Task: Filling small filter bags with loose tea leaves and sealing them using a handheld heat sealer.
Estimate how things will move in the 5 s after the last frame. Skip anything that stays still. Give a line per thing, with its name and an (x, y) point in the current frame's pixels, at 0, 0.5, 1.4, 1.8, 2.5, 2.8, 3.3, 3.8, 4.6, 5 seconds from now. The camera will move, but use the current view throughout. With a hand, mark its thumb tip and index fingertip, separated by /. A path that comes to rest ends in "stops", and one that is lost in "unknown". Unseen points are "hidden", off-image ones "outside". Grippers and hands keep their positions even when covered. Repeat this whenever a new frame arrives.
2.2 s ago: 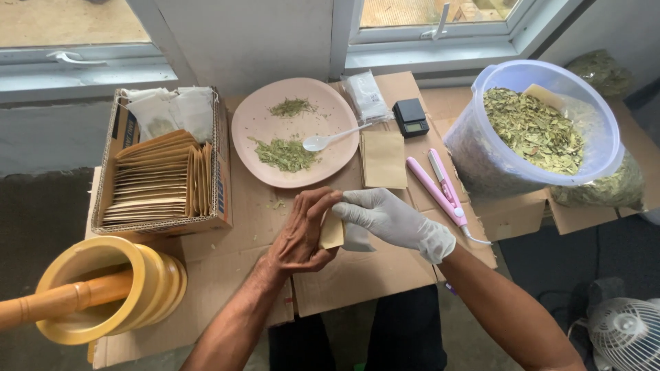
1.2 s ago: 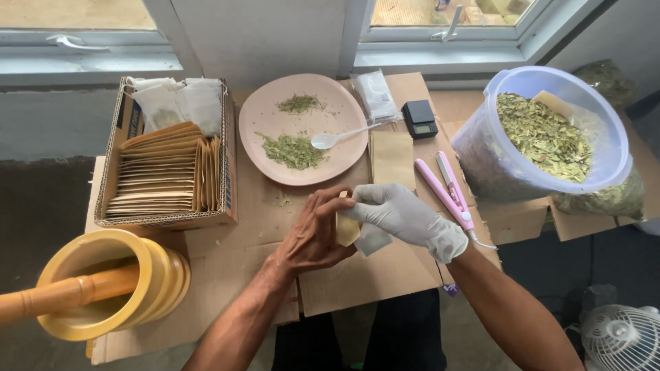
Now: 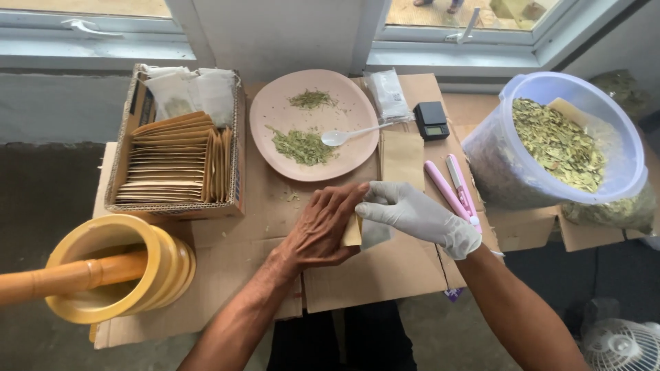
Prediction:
brown kraft paper pouch: (352, 228) (355, 226) (358, 218) (359, 218) (354, 217) (362, 224) (354, 215) (348, 208) stops
white filter tea bag: (375, 233) (377, 237) hidden hidden hidden hidden hidden (354, 178) (363, 183) (360, 176)
left hand: (357, 247)/(367, 186) (354, 241)/(366, 193) (367, 236)/(367, 177) (367, 237)/(370, 189) (362, 230)/(368, 193) (369, 235)/(375, 199) (363, 227)/(362, 185) (360, 217)/(339, 187) (367, 222)/(337, 182) (367, 224)/(335, 178)
right hand: (340, 209)/(340, 206) (351, 209)/(349, 209) (364, 212)/(371, 197) (367, 221)/(373, 205) (370, 211)/(360, 198) (374, 221)/(358, 210) (369, 209)/(345, 186) (353, 193)/(352, 160) (358, 186)/(348, 160) (366, 179)/(363, 127)

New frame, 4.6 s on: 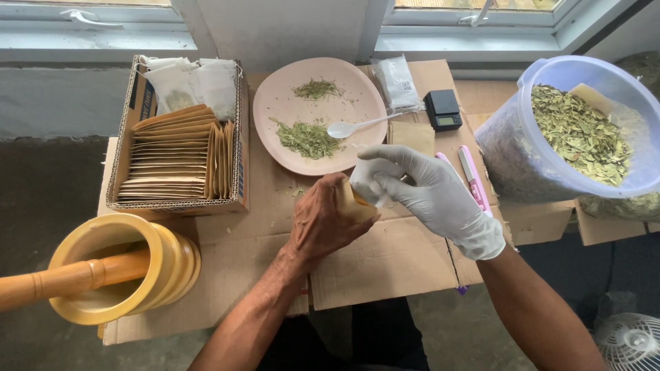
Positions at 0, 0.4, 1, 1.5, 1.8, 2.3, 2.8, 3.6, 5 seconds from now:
brown kraft paper pouch: (354, 204) (353, 202) (350, 198) (349, 198) (349, 198) (349, 195) (345, 198) stops
white filter tea bag: (371, 179) (368, 172) (366, 184) (364, 182) (364, 185) (366, 182) (356, 189) hidden hidden
left hand: (375, 218)/(344, 177) (375, 220)/(342, 172) (372, 216)/(338, 171) (368, 214)/(337, 173) (368, 212)/(339, 173) (369, 211)/(339, 170) (360, 207)/(340, 172) (355, 205)/(341, 181) (358, 198)/(335, 183)
right hand: (366, 182)/(355, 155) (375, 175)/(372, 120) (360, 194)/(355, 148) (361, 198)/(360, 181) (362, 197)/(367, 173) (364, 199)/(363, 188) (362, 202)/(358, 198) (344, 215)/(329, 203) (323, 220)/(316, 203)

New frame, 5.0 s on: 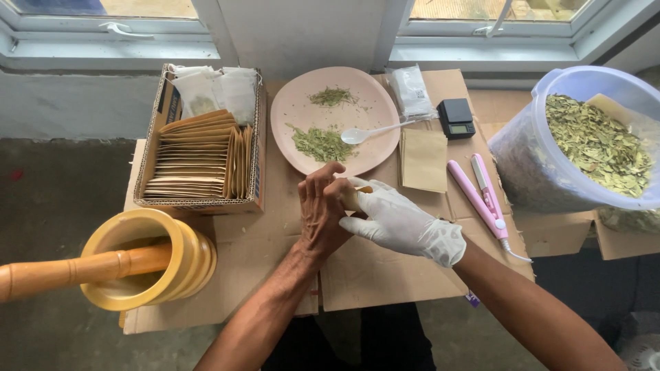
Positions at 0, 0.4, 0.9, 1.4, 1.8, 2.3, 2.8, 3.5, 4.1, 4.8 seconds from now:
brown kraft paper pouch: (354, 198) (354, 200) (356, 199) (354, 196) (352, 196) (351, 185) (367, 195) (371, 193) (367, 190) (369, 187)
left hand: (369, 202)/(348, 187) (369, 201)/(350, 188) (360, 201)/(351, 190) (362, 200)/(348, 188) (360, 202)/(353, 183) (362, 202)/(352, 174) (359, 205)/(366, 187) (363, 204)/(370, 179) (355, 195)/(363, 179) (354, 198)/(360, 179)
right hand: (334, 222)/(329, 205) (338, 222)/(341, 221) (351, 219)/(363, 220) (341, 219)/(340, 205) (345, 216)/(356, 218) (358, 201)/(359, 194) (381, 208)/(374, 204) (376, 210)/(383, 204) (378, 202)/(374, 190) (380, 192)/(383, 170)

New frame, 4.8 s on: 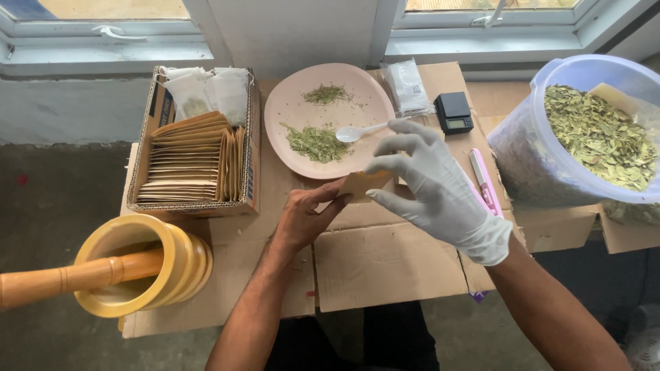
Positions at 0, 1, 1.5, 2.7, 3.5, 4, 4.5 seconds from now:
brown kraft paper pouch: (362, 187) (360, 185) (356, 209) (357, 213) (356, 222) (356, 232) (355, 230)
left hand: (347, 198)/(352, 179) (346, 195)/(350, 176) (360, 203)/(362, 192) (353, 199)/(355, 191) stops
right hand: (370, 193)/(371, 171) (385, 190)/(380, 176) (372, 203)/(377, 199) (362, 200)/(363, 189) (365, 202)/(366, 206) (363, 206)/(356, 199) (365, 206)/(360, 209)

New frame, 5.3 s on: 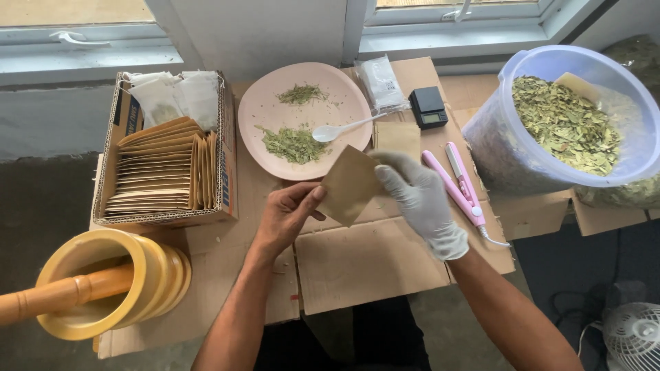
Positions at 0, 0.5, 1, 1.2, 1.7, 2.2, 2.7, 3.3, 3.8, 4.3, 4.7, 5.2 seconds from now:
brown kraft paper pouch: (349, 185) (331, 170) (326, 162) (325, 156) (309, 169) (314, 173) (314, 175) (315, 176) (320, 179) stops
pink handheld heat sealer: (458, 184) (456, 182) (458, 168) (408, 160) (344, 162) (343, 160) (343, 161) (342, 165) (343, 170) (345, 163) (348, 155) (349, 155)
left hand: (323, 190)/(331, 186) (300, 177)/(310, 172) (295, 168)/(306, 168) (296, 158)/(307, 157) (283, 170)/(294, 169) (287, 172)/(298, 172) (287, 174)/(299, 173) (290, 175)/(296, 169) (292, 180)/(298, 174) (292, 179)/(297, 173) (298, 182)/(303, 173) (295, 181)/(302, 170)
right hand: (365, 168)/(366, 154) (441, 206)/(479, 171) (456, 188)/(465, 158) (391, 190)/(402, 140) (337, 189)/(344, 156) (339, 182)/(345, 162) (340, 182)/(345, 163) (336, 183)/(340, 166) (343, 176)/(348, 189) (342, 182)/(346, 163) (351, 173)/(352, 149) (351, 172)/(354, 150)

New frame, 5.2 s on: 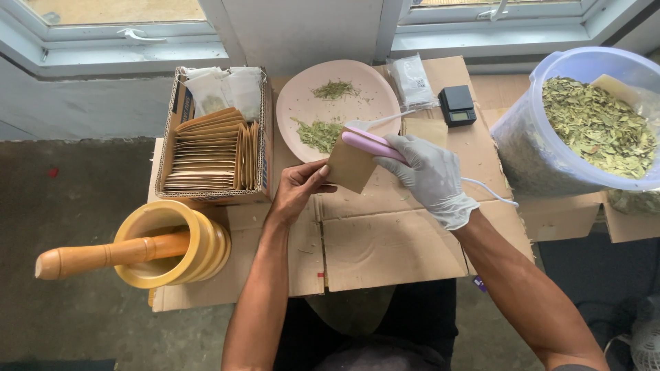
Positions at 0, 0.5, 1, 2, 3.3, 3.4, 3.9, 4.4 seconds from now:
right hand: (379, 162)/(383, 142) (380, 162)/(383, 143) (375, 158)/(379, 138) (370, 160)/(372, 140) stops

